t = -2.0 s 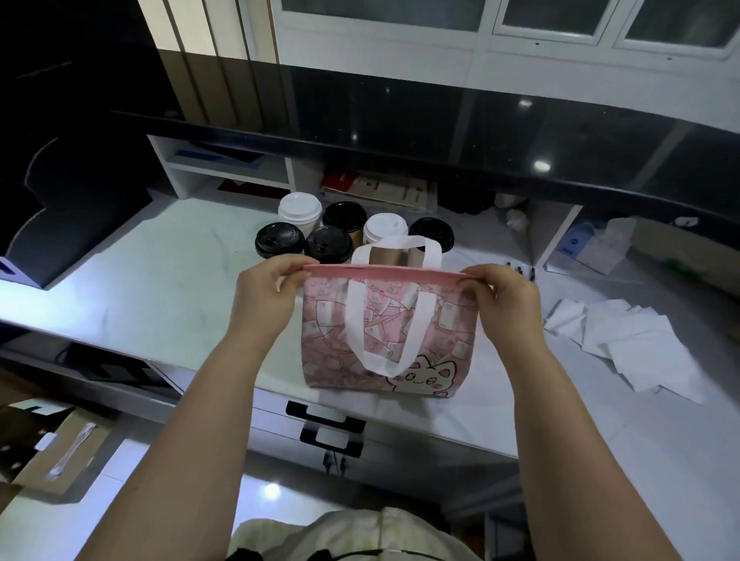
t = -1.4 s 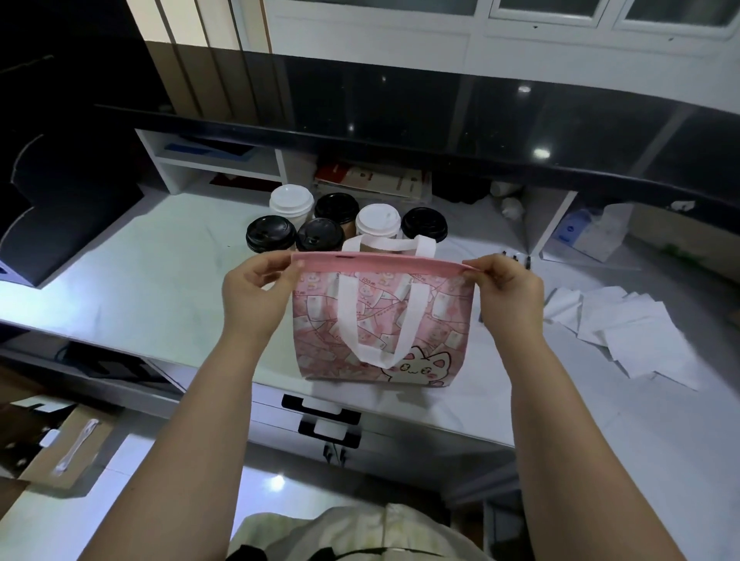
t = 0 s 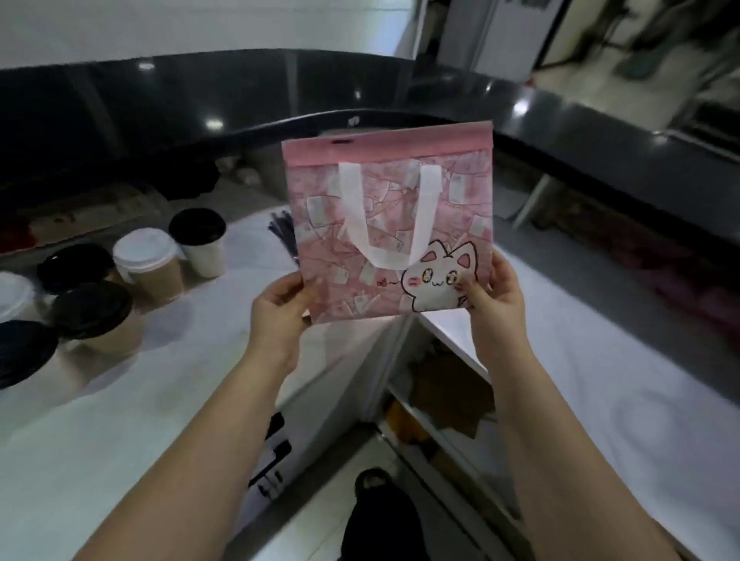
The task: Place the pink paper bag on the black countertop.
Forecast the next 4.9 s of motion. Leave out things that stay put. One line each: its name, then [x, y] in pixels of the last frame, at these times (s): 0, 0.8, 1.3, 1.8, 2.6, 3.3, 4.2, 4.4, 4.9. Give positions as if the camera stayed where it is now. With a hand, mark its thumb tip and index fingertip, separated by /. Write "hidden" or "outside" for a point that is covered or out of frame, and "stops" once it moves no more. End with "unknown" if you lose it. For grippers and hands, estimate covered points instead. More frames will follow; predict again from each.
pink cat-print bag with white handles: [393, 226] outside hidden hidden outside outside outside stops
left hand: [321, 284]/[319, 274] outside unknown

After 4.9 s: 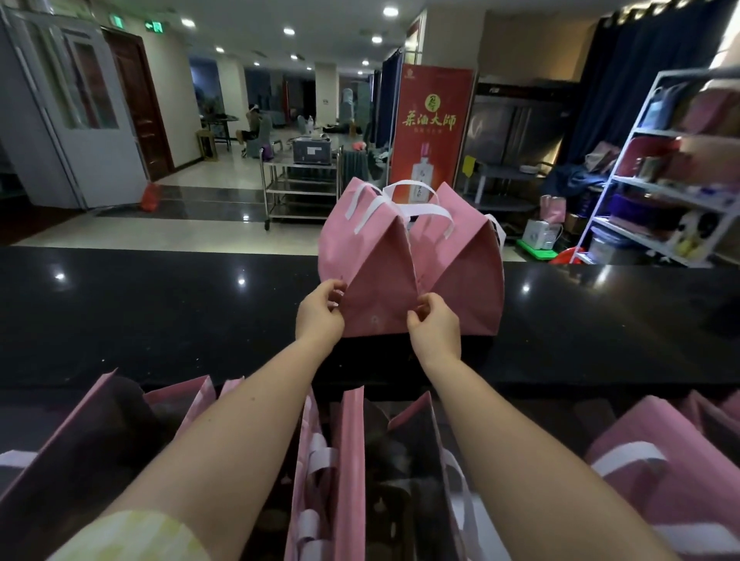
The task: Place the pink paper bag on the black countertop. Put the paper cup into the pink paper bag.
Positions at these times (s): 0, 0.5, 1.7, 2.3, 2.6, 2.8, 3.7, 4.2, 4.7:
pink cat-print bag with white handles: [98, 463] [98, 463] outside outside outside outside outside outside hidden
left hand: [331, 313]/[349, 291] [342, 322]/[334, 295] outside outside outside outside outside unknown
right hand: [414, 312]/[415, 306] [395, 327]/[386, 308] outside/[81, 549] outside outside outside/[2, 511] outside outside unknown

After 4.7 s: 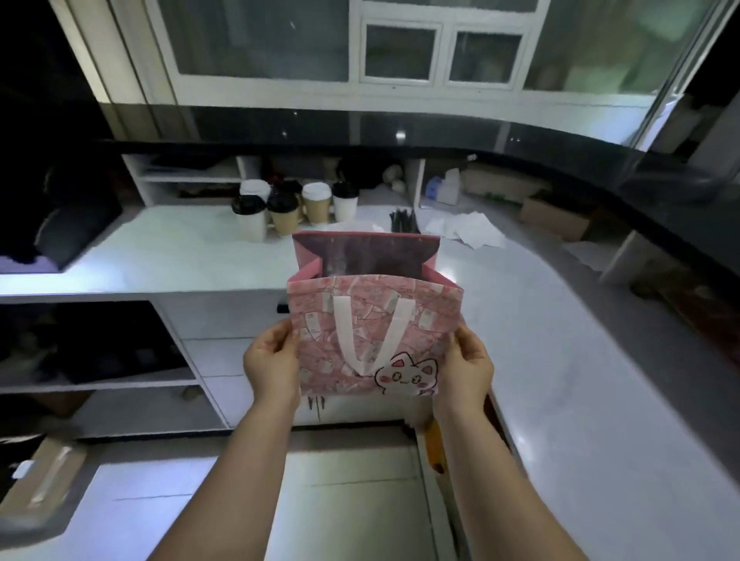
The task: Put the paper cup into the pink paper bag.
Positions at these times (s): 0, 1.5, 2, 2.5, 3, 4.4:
pink cat-print bag with white handles: [372, 322] [331, 207] [331, 207] [331, 207] [331, 207] [326, 221]
white paper cup with black lid: [250, 217] [250, 217] [250, 217] [250, 217] [246, 215] [313, 164]
left hand: [299, 330]/[297, 321] [281, 141]/[278, 131] [226, 178]/[227, 165] [220, 188]/[225, 174] [222, 201]/[228, 189] [302, 167]/[309, 169]
right hand: [448, 330]/[442, 321] [327, 145]/[325, 132] [241, 163]/[235, 149] [250, 183]/[251, 168] [243, 218]/[245, 196] [314, 177]/[320, 147]

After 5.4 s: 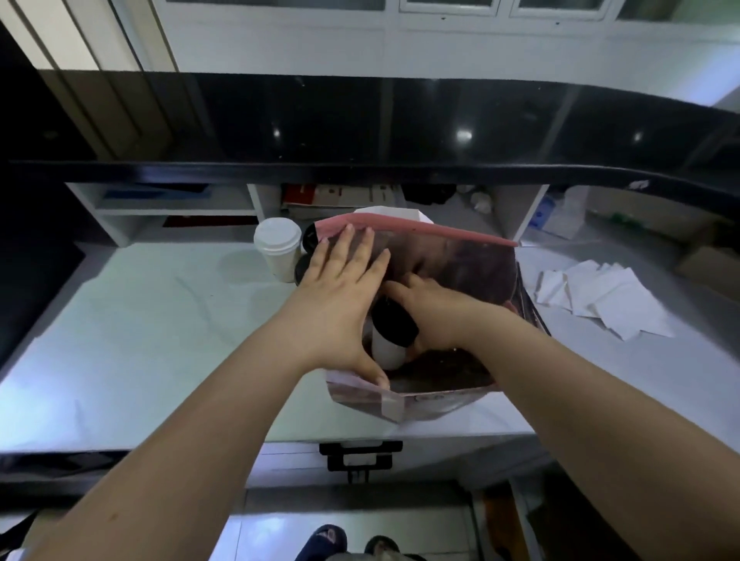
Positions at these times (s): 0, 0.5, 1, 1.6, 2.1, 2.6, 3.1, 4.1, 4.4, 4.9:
white paper cup with white lid: [280, 249] [280, 249] [280, 249] [280, 249] [280, 249] [268, 242] [257, 248] [427, 251] [480, 257] [447, 296]
left hand: [390, 381]/[388, 242] [390, 383]/[385, 247] [384, 395]/[385, 259] [344, 260]/[351, 227] [233, 235]/[242, 216] [203, 242]/[214, 223] [196, 237]/[203, 219] [347, 287]/[357, 251] [389, 297]/[398, 266] [398, 334]/[411, 230]
right hand: [406, 356]/[378, 282] [365, 360]/[371, 300] [370, 354]/[364, 302] [394, 289]/[374, 254] [255, 231]/[246, 208] [241, 259]/[247, 224] [243, 253]/[234, 213] [421, 286]/[441, 168] [480, 289]/[514, 184] [445, 322]/[445, 256]

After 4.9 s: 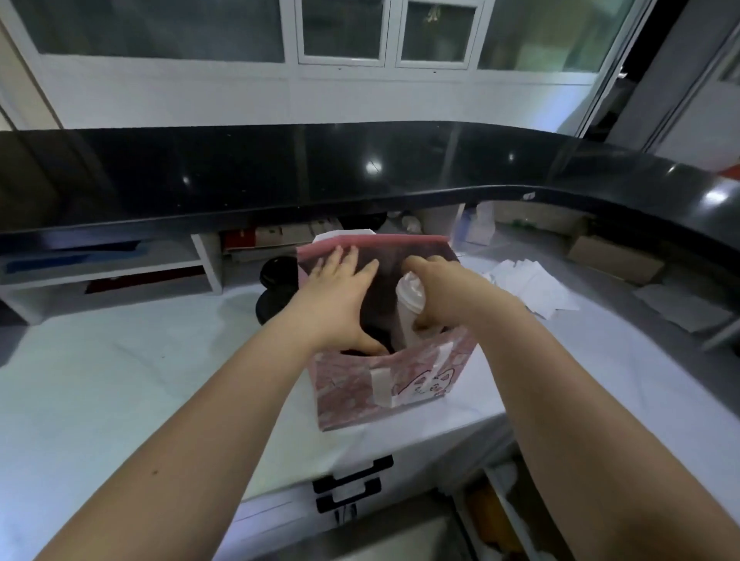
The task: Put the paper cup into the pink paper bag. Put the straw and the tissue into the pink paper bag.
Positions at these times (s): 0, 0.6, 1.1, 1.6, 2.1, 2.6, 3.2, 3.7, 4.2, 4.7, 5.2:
pink cat-print bag with white handles: [387, 338] [385, 334] [393, 332] [397, 334] [404, 338] [399, 341] [377, 333] stops
white paper cup with white lid: [413, 308] [411, 329] [409, 340] [412, 338] [412, 353] [415, 335] stops
left hand: [382, 348]/[374, 255] [402, 374]/[389, 264] [414, 375]/[390, 264] [430, 382]/[398, 271] [437, 391]/[397, 278] [427, 390]/[400, 283] [413, 311]/[403, 267] [553, 293]/[544, 271] [565, 382]/[562, 362] [513, 364]/[510, 345] [475, 339]/[460, 313]
right hand: [419, 329]/[405, 273] [421, 338]/[401, 279] [420, 345]/[396, 302] [425, 346]/[396, 296] [408, 370]/[395, 316] [402, 363]/[393, 323] [431, 320]/[413, 295] [583, 312]/[576, 290] [607, 406]/[603, 385] [544, 360]/[531, 345] [488, 315]/[488, 311]

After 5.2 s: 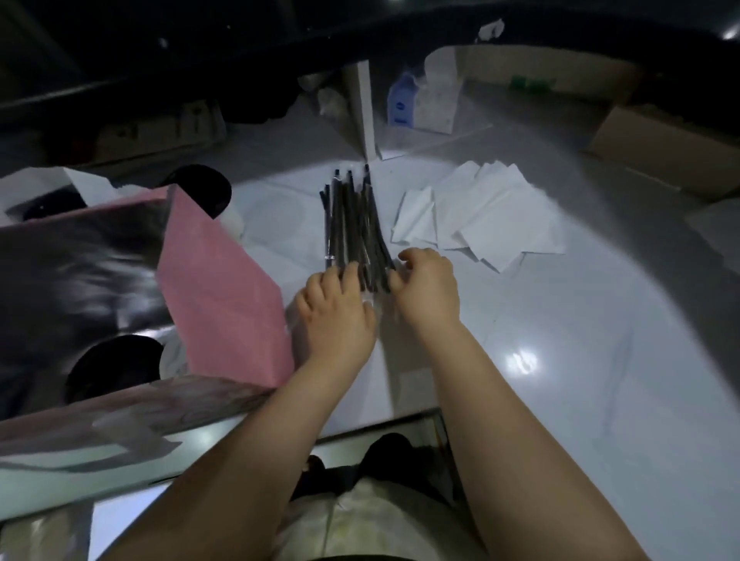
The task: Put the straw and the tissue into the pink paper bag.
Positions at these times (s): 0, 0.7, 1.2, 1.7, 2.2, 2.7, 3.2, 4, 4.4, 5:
pink cat-print bag with white handles: [139, 324] [139, 324] [139, 324] [139, 324] [139, 324] [139, 324] [124, 362] [182, 354] [181, 348] [173, 356]
pair of wrapped black straws: hidden [402, 234] [437, 190] outside outside outside hidden hidden hidden hidden
left hand: [366, 308]/[350, 267] [367, 300]/[357, 259] [390, 251]/[384, 200] [141, 169]/[130, 91] outside outside outside outside outside outside
right hand: [393, 270]/[402, 259] [423, 262]/[422, 262] [458, 244]/[451, 232] [204, 121]/[206, 106] outside [102, 277]/[84, 255] [157, 300]/[198, 265] [189, 326]/[185, 329] [176, 315]/[188, 319] [183, 301]/[125, 280]

